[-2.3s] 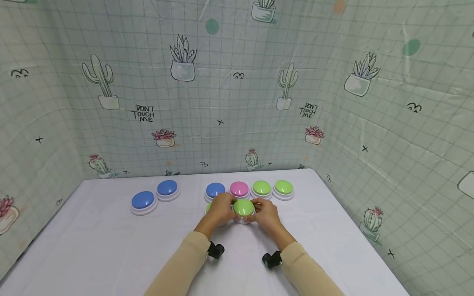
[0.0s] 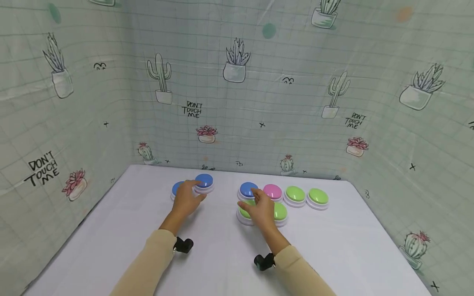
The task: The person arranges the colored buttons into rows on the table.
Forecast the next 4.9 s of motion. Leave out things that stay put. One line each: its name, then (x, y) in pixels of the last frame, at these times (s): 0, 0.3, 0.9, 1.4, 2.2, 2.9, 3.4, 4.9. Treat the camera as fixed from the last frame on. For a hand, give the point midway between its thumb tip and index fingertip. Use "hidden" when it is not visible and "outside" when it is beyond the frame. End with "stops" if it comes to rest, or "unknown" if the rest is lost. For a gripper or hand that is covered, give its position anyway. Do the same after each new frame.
blue button with white base: (178, 190) (183, 190) (185, 195) (193, 206) (199, 214) (203, 220) (215, 214) (273, 194)
left hand: (205, 187) (185, 186) (187, 194) (193, 204) (195, 214) (199, 221) (213, 214) (270, 197)
right hand: (247, 195) (228, 196) (215, 204) (207, 206) (206, 213) (210, 219) (223, 212) (283, 193)

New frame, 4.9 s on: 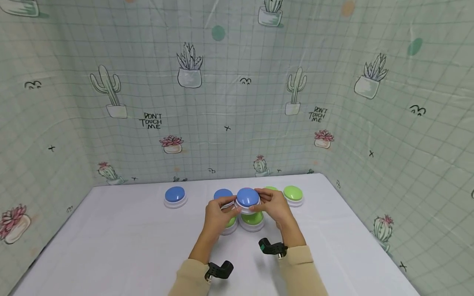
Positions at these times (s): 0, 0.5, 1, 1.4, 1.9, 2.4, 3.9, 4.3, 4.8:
blue button with white base: (247, 199) (268, 200) (276, 207) (279, 210) (279, 213) (278, 214) (277, 221) stops
left hand: (241, 202) (261, 206) (272, 214) (277, 216) (279, 222) (280, 223) (277, 230) (277, 226) (276, 219)
right hand: (254, 197) (274, 198) (281, 206) (284, 208) (283, 212) (283, 213) (282, 220) (282, 216) (282, 207)

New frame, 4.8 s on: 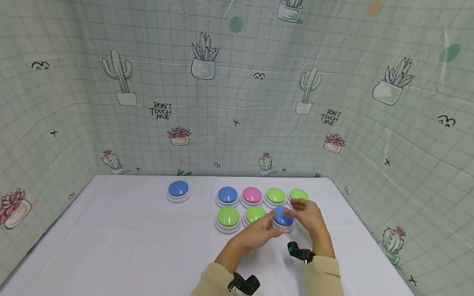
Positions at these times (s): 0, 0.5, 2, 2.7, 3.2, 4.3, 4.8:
blue button with white base: (179, 190) (179, 190) (179, 190) (179, 191) (182, 194) (184, 206) (185, 210)
left hand: (284, 216) (260, 198) (175, 188) (180, 189) (182, 192) (182, 205) (183, 209)
right hand: (288, 204) (280, 196) (203, 209) (192, 203) (192, 202) (193, 205) (193, 208)

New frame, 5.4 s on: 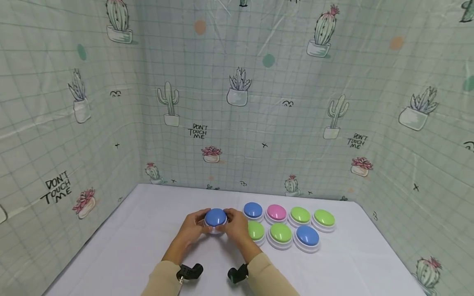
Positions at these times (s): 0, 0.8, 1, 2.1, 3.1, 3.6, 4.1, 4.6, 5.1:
blue button with white base: (216, 219) (231, 216) (236, 218) (270, 221) (309, 226) (331, 230) (338, 239) stops
left hand: (214, 217) (229, 215) (233, 216) (265, 219) (299, 225) (322, 232) (337, 243) (340, 251) (341, 254)
right hand: (223, 217) (238, 215) (242, 216) (276, 220) (314, 226) (335, 231) (343, 239) stops

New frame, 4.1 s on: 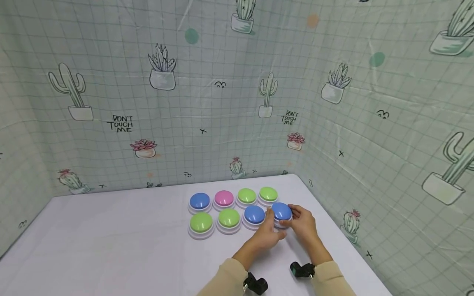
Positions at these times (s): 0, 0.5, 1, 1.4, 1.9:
left hand: (279, 218) (282, 224) (283, 227) (283, 228) (279, 234)

